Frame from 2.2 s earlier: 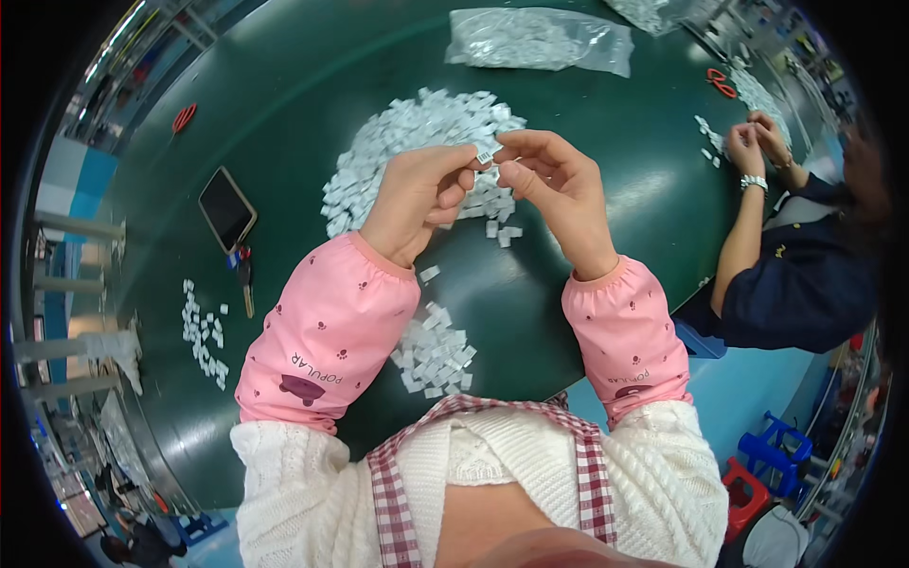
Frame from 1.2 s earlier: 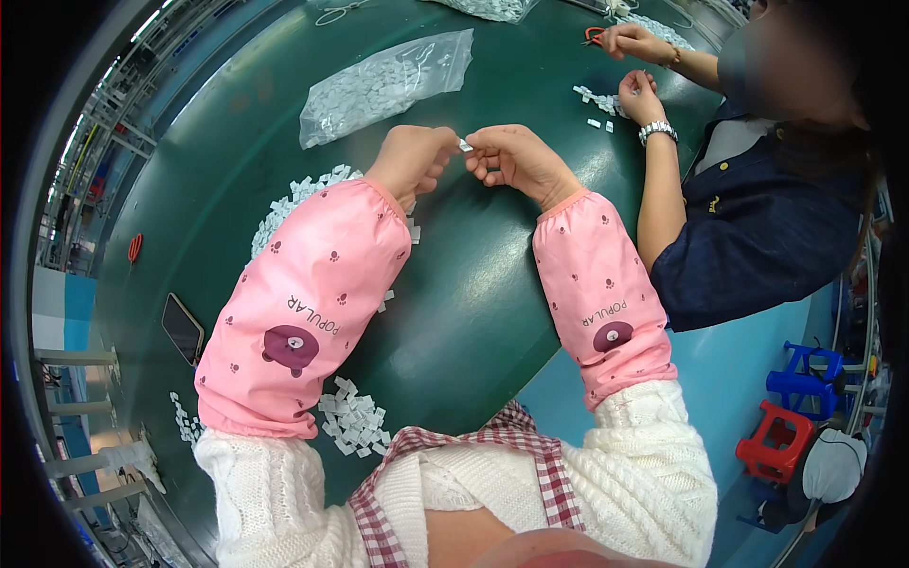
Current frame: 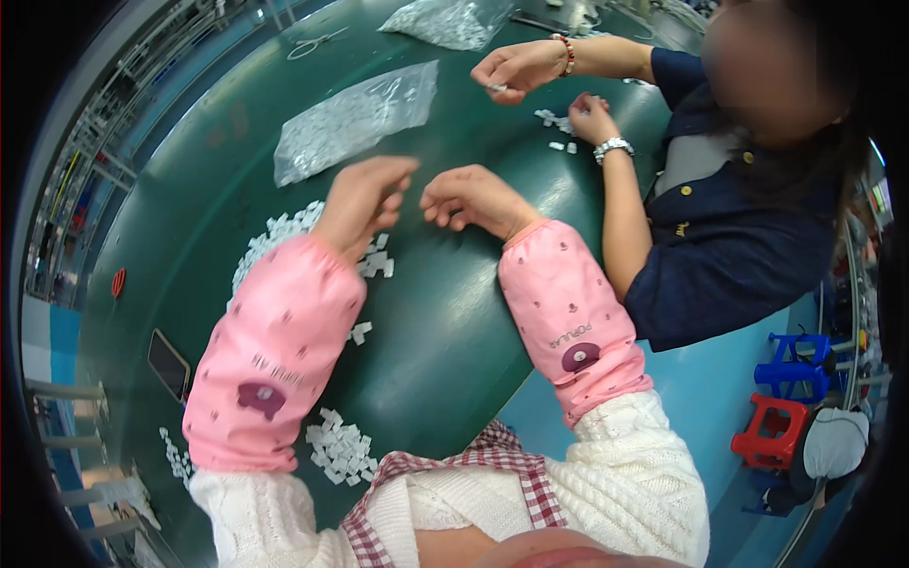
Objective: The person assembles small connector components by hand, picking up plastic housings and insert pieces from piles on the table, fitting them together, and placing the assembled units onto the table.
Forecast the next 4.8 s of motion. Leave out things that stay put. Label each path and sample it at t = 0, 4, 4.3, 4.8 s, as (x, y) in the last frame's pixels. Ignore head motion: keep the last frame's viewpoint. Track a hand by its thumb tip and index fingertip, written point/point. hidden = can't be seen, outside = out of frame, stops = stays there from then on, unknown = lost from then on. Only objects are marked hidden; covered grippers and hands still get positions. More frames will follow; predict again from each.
right hand: (433, 189)/(428, 204) (415, 203)/(412, 218) (427, 196)/(420, 203) (353, 280)/(352, 275)

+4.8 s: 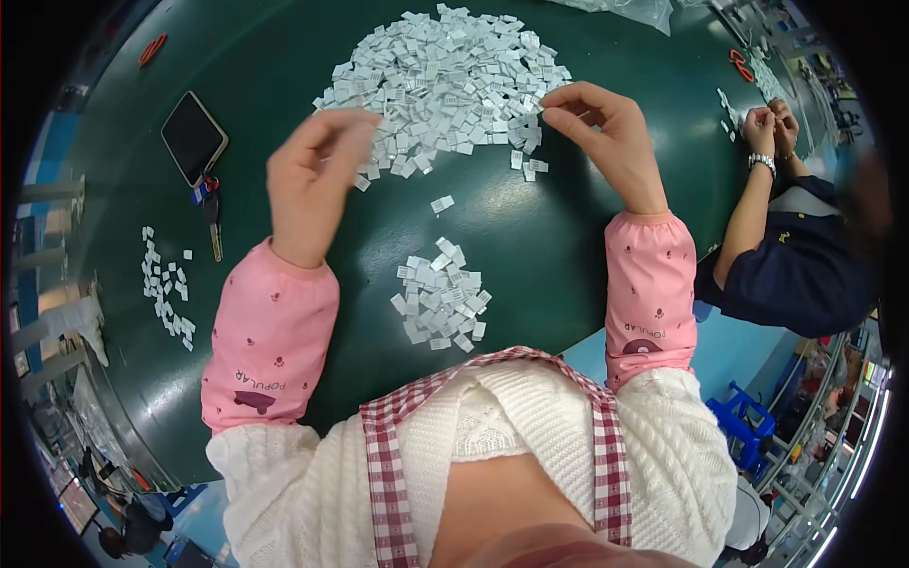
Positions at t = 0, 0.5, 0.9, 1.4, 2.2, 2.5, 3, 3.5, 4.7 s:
small white connector piece: (442, 204) (447, 203) (429, 161) (438, 173) (440, 180) (444, 199) hidden hidden hidden
small white connector piece: hidden hidden hidden hidden hidden hidden (496, 118) (444, 140) (434, 163)
left hand: (367, 141)/(377, 126) (431, 211)/(441, 194) (422, 186)/(424, 168) (434, 189)/(435, 163) (432, 193)/(435, 169) (436, 197)/(446, 177) (417, 175)/(432, 167) (422, 147)/(432, 152) (418, 151)/(424, 166)
right hand: (555, 111)/(549, 106) (548, 134)/(542, 119) (446, 173)/(445, 175) (439, 155)/(438, 179) (437, 166)/(444, 192) (458, 176)/(462, 185) (503, 115)/(502, 110) (458, 152)/(452, 153) (450, 175)/(452, 161)

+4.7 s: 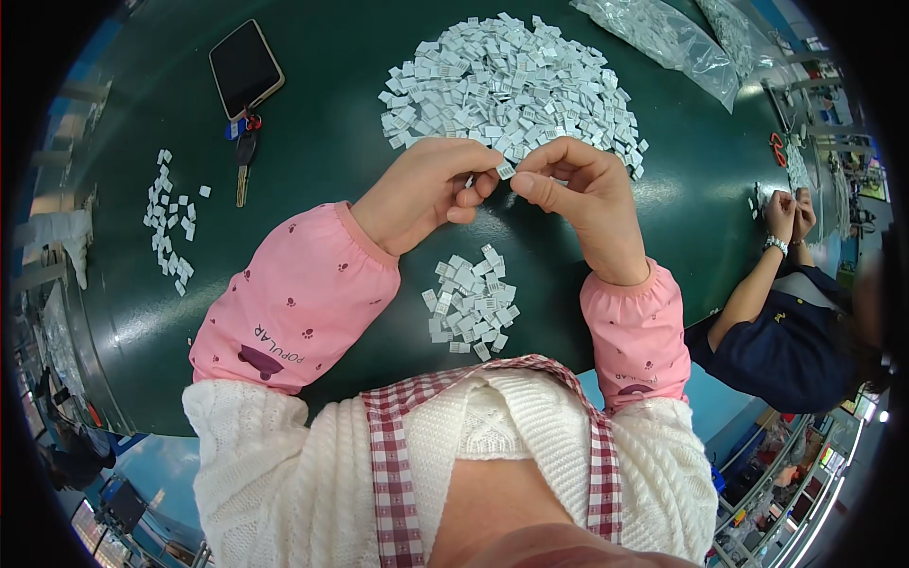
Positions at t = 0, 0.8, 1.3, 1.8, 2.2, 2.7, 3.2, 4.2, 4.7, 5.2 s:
small white connector piece: (506, 170) (502, 171) (502, 172) (502, 174) (501, 173) (494, 178) (492, 178) (491, 174) (472, 171) hidden
left hand: (493, 154)/(494, 171) (493, 154)/(487, 173) (492, 157)/(487, 178) (495, 159)/(488, 177) (484, 159)/(480, 174) (480, 166)/(474, 179) (477, 160)/(475, 180) (481, 161)/(476, 182) (470, 144)/(480, 162) (465, 145)/(481, 157)

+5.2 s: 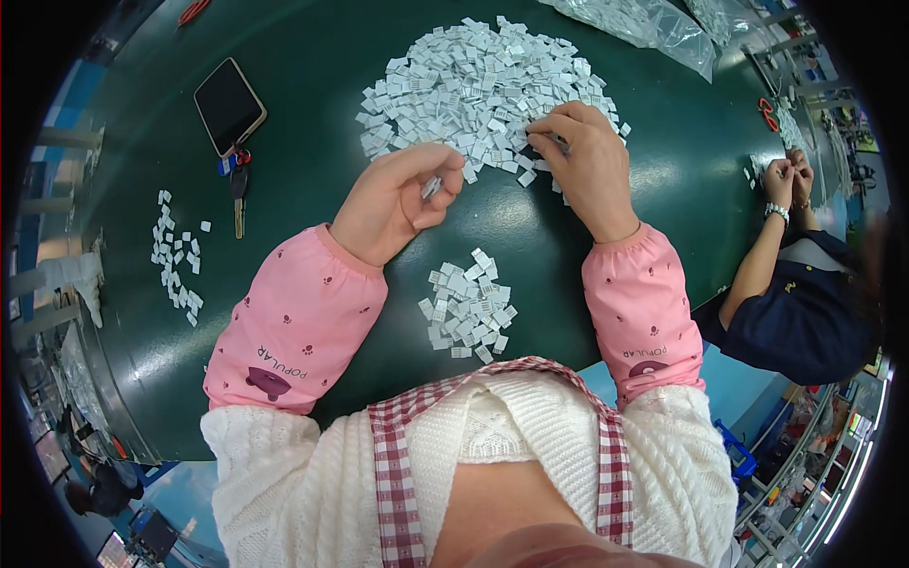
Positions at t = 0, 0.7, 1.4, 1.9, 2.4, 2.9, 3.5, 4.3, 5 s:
small white connector piece: (531, 132) (495, 158) (476, 168) (466, 175) hidden hidden hidden hidden hidden
small white connector piece: hidden hidden hidden hidden (542, 150) (490, 167) (485, 170) (471, 182) (470, 184)
left hand: (441, 154)/(458, 164) (457, 155)/(477, 167) (462, 156)/(481, 169) (454, 158)/(471, 175) (447, 160)/(465, 170) (470, 172)/(484, 179) (465, 170)/(476, 180) (461, 168)/(464, 184) (461, 168)/(461, 186)
right hand: (537, 142)/(538, 128) (515, 156)/(515, 144) (496, 175)/(492, 171) (538, 143)/(544, 133) (560, 156)/(554, 142) (514, 180)/(505, 163) (499, 189)/(495, 163) (483, 198)/(484, 159) (483, 200)/(483, 163)

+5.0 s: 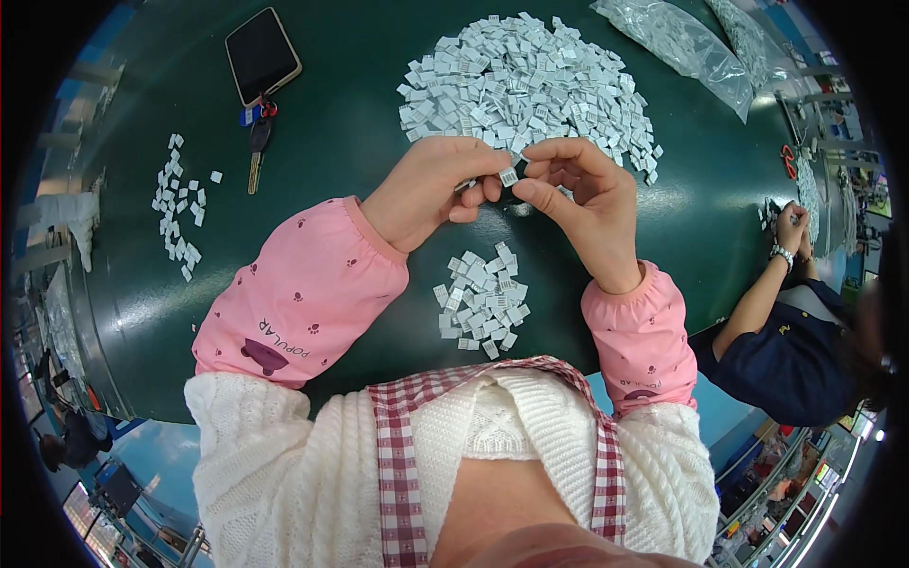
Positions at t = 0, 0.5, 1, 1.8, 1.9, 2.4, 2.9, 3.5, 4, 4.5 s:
small white connector piece: (508, 176) (472, 156) hidden hidden hidden hidden hidden hidden hidden hidden
small white connector piece: hidden hidden (593, 145) (525, 178) (524, 178) (483, 180) hidden hidden hidden hidden
small white connector piece: hidden hidden hidden hidden hidden hidden (572, 174) (534, 172) (527, 173) (525, 179)
left hand: (502, 159)/(498, 177) (476, 118)/(490, 141) (491, 146)/(501, 169) (513, 168)/(512, 191) (512, 169)/(511, 188) (493, 143)/(511, 159) (471, 127)/(493, 126) (513, 166)/(524, 172) stops
right hand: (518, 195)/(526, 158) (622, 149)/(627, 133) (594, 165)/(592, 149) (535, 186)/(520, 170) (536, 185)/(520, 168) (604, 149)/(599, 130) (590, 180)/(592, 173) (555, 184)/(554, 181) (543, 186)/(545, 172) (528, 196)/(542, 178)

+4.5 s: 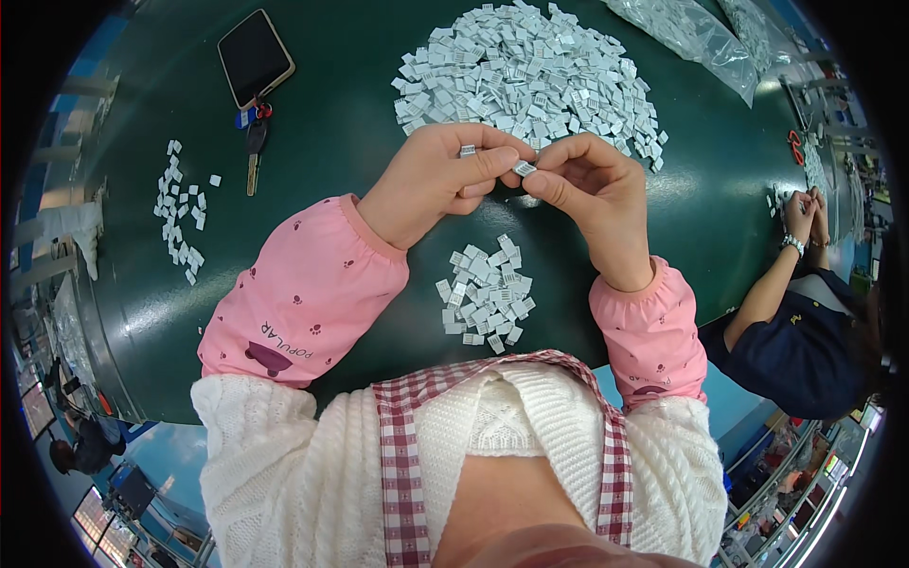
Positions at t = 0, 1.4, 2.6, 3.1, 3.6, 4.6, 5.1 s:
small white connector piece: hidden (573, 142) (510, 178) hidden hidden hidden hidden
small white connector piece: hidden hidden hidden (559, 173) (529, 159) (533, 154) (532, 164)
left hand: (512, 154)/(526, 156) (500, 139)/(513, 171) (510, 157)/(518, 192) (492, 145)/(521, 162) (512, 161)/(527, 167) (516, 153)/(534, 146) (517, 153)/(522, 155)
right hand: (528, 187)/(541, 167) (591, 148)/(588, 138) (549, 177)/(539, 164) (580, 171)/(572, 159) (553, 174)/(549, 161) stops

